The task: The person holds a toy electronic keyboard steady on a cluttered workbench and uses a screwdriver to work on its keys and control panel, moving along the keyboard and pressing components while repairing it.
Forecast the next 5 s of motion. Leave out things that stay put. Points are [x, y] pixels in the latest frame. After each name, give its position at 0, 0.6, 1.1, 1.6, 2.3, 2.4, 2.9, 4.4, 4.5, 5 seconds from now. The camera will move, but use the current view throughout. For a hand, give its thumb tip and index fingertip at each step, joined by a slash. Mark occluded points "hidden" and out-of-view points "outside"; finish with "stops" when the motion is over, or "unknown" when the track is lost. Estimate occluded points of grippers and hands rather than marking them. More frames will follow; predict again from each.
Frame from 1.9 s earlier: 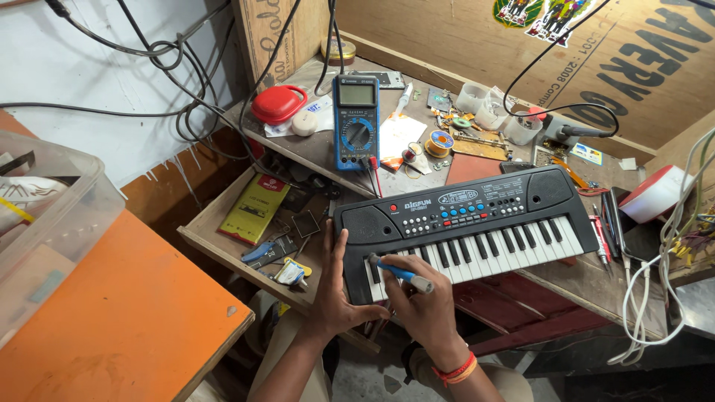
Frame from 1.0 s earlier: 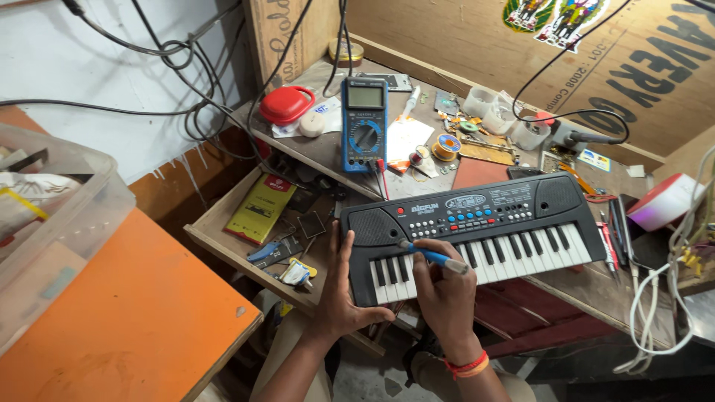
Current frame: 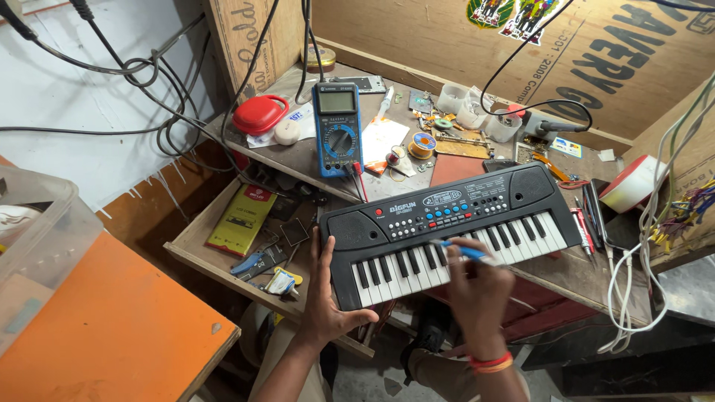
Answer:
small blue-handled brush tool: [465, 251] [489, 241] [515, 231] [481, 231] [559, 215] [535, 220] [595, 207] [611, 206] [609, 214] [585, 226]
left hand: [373, 323]/[328, 235] [374, 323]/[329, 235] [373, 323]/[328, 235] [372, 322]/[327, 235] [372, 323]/[327, 235] [371, 323]/[327, 235] [369, 316]/[326, 235] [369, 314]/[325, 234] [369, 315]/[325, 235] [374, 308]/[326, 236]
right hand: [444, 249]/[445, 244] [465, 234]/[465, 231] [489, 223]/[486, 227] [466, 228]/[467, 231] [532, 208]/[531, 212] [515, 217]/[514, 218] [566, 203]/[563, 205] [591, 198]/[592, 202] [590, 204]/[589, 208] [565, 218]/[562, 220]

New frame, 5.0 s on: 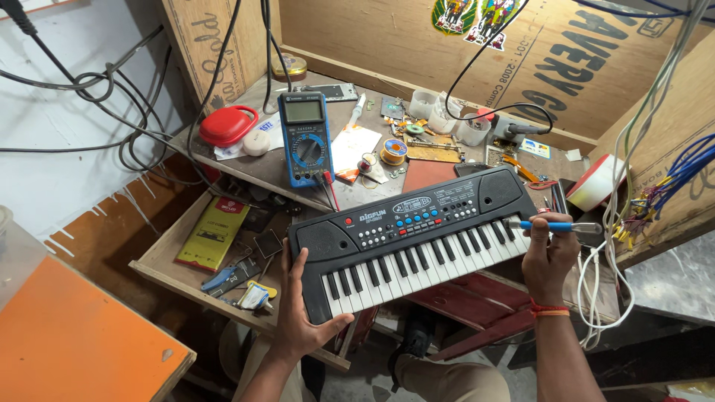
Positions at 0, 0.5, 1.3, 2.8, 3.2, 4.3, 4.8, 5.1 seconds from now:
small blue-handled brush tool: [556, 226] [563, 236] [550, 239] [522, 233] [531, 247] [544, 253] [514, 239] [511, 236]
right hand: [537, 218]/[534, 220] [543, 224]/[535, 231] [525, 232]/[521, 228] [508, 238]/[503, 235] [512, 249]/[509, 251] [526, 251]/[522, 251] [496, 243]/[492, 236] [492, 238]/[487, 234]

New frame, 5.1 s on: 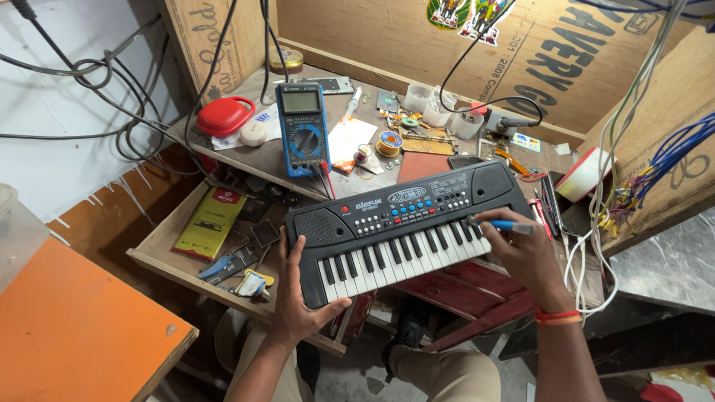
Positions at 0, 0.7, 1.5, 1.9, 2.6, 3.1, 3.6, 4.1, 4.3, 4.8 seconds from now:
small blue-handled brush tool: [502, 226] [510, 241] [495, 232] [500, 235] [499, 244] [493, 227] [494, 252] [504, 245] [499, 227] [500, 260]
right hand: [484, 228]/[479, 225] [491, 241]/[487, 247] [478, 233]/[473, 236] [479, 236]/[475, 236] [479, 243]/[475, 253] [470, 228]/[468, 234] [476, 249]/[476, 258] [486, 234]/[475, 244] [483, 222]/[472, 228] [487, 250]/[477, 262]

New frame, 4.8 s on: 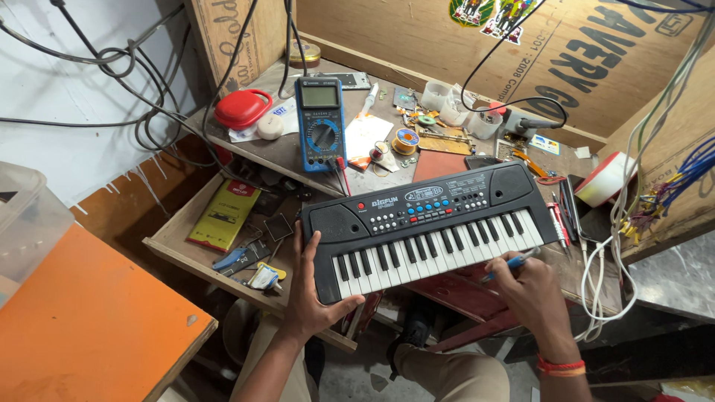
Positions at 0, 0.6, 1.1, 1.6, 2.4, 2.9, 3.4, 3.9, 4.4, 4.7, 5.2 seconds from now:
small blue-handled brush tool: [513, 264] [489, 229] [508, 246] [503, 233] [479, 240] [479, 218] [496, 231] [484, 241] [487, 241] [485, 243] [499, 243]
right hand: [500, 253]/[489, 265] [478, 225]/[466, 230] [489, 238]/[478, 248] [482, 227]/[472, 238] [467, 233]/[464, 247] [460, 217]/[452, 229] [472, 234]/[464, 244] [467, 238]/[459, 251] [466, 237]/[454, 248] [462, 244]/[453, 260] [471, 243]/[468, 248]

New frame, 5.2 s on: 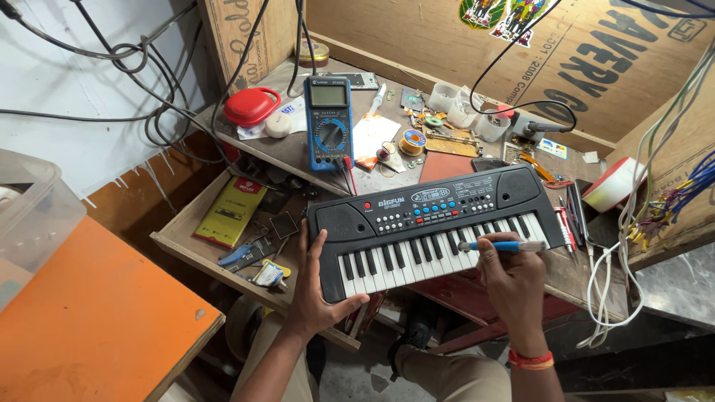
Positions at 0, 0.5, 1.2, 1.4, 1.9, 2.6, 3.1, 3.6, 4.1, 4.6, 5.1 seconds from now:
small blue-handled brush tool: [504, 246] [481, 257] [469, 259] [468, 256] [467, 241] [488, 260] [492, 259] [474, 261] [482, 258] [476, 258] [456, 271]
right hand: [476, 245]/[473, 250] [459, 253]/[456, 263] [452, 254]/[449, 266] [449, 254]/[445, 265] [445, 239]/[441, 245] [464, 256]/[456, 266] [468, 253]/[459, 259] [462, 249]/[449, 263] [465, 250]/[454, 261] [459, 247]/[450, 261] [442, 262]/[437, 277]

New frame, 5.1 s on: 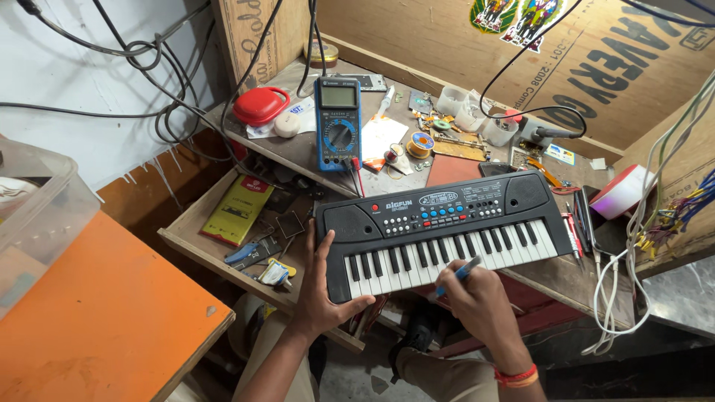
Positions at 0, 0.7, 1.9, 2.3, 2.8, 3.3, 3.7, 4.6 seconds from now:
small blue-handled brush tool: [460, 275] [471, 274] [478, 282] [449, 263] [443, 270] [445, 261] [429, 255] [430, 253]
right hand: [447, 265]/[441, 280] [453, 267]/[444, 279] [457, 273]/[445, 283] [437, 260]/[427, 273] [425, 264]/[420, 275] [425, 252]/[418, 267] [417, 251]/[409, 256] [413, 251]/[408, 262]

